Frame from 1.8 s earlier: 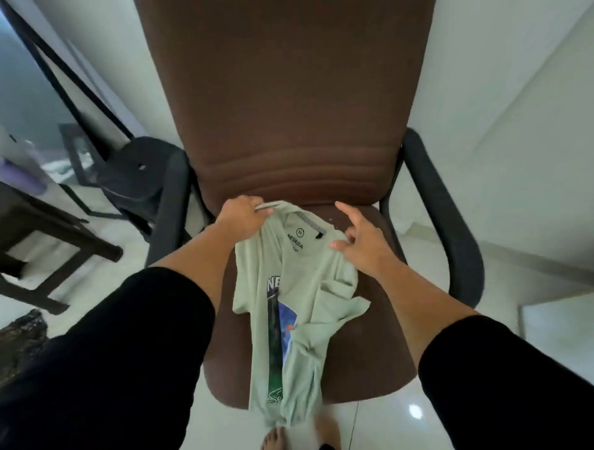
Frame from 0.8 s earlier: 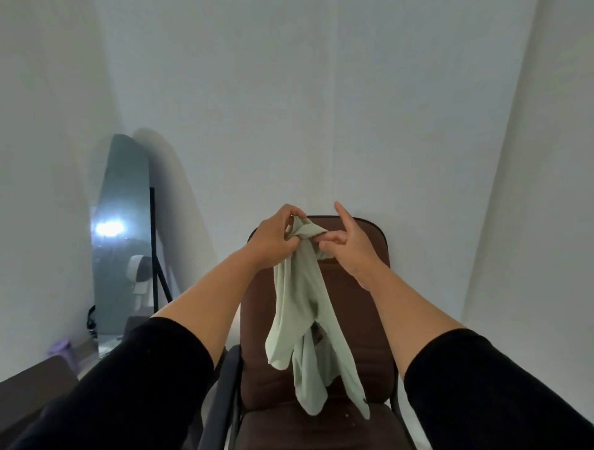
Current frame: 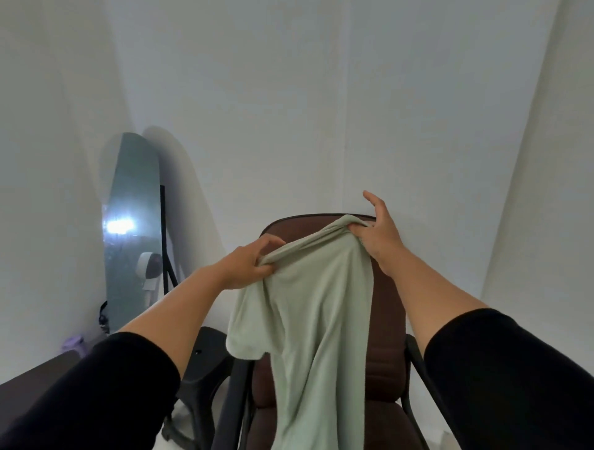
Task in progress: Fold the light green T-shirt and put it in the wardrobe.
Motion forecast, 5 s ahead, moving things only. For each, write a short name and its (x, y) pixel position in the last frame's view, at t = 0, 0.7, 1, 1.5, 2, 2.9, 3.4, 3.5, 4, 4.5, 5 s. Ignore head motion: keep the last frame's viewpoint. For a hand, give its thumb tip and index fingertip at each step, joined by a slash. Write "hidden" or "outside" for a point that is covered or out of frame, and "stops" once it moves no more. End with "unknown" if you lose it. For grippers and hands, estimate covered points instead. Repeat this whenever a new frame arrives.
light green T-shirt: (316, 329) (319, 315) (312, 333) (327, 398) outside (357, 437) outside outside outside outside outside
left hand: (276, 264)/(287, 246) (286, 237)/(296, 229) (284, 234)/(291, 231) (290, 264)/(299, 269) (342, 403)/(336, 338) (342, 348)/(336, 330) outside outside (324, 430)/(309, 449) (322, 427)/(315, 419) (328, 422)/(327, 396)
right hand: (348, 222)/(361, 193) (366, 219)/(380, 189) (379, 224)/(385, 184) (407, 243)/(409, 198) (489, 356)/(450, 355) (401, 336)/(377, 330) outside outside (368, 438)/(379, 431) outside/(366, 417) (374, 426)/(371, 406)

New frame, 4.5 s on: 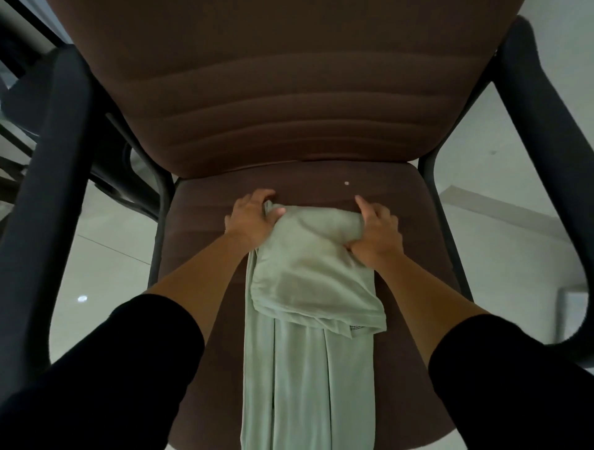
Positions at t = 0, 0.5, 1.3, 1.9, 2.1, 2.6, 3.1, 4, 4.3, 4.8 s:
light green T-shirt: (311, 311) (316, 318) outside (309, 410) (309, 410) outside hidden hidden hidden hidden
left hand: (283, 210)/(273, 196) (288, 214)/(288, 168) outside outside/(289, 387) outside/(284, 383) outside unknown
right hand: (348, 241)/(360, 193) (379, 219)/(379, 184) outside outside/(338, 395) outside/(340, 390) outside unknown

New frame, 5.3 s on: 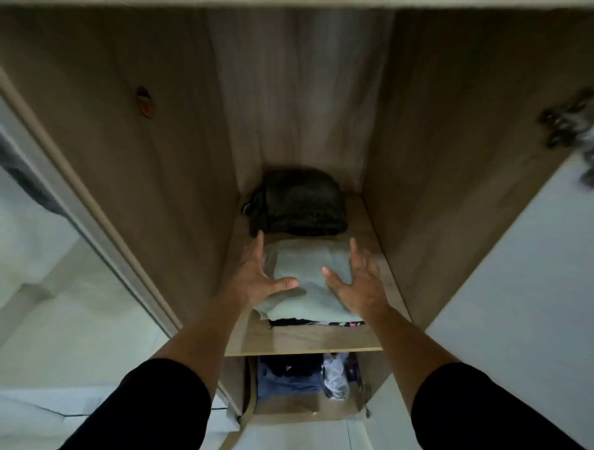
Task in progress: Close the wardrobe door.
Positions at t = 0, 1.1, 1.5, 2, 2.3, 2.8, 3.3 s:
white wardrobe door: (524, 297) (524, 297) outside outside outside (446, 26) (390, 16)

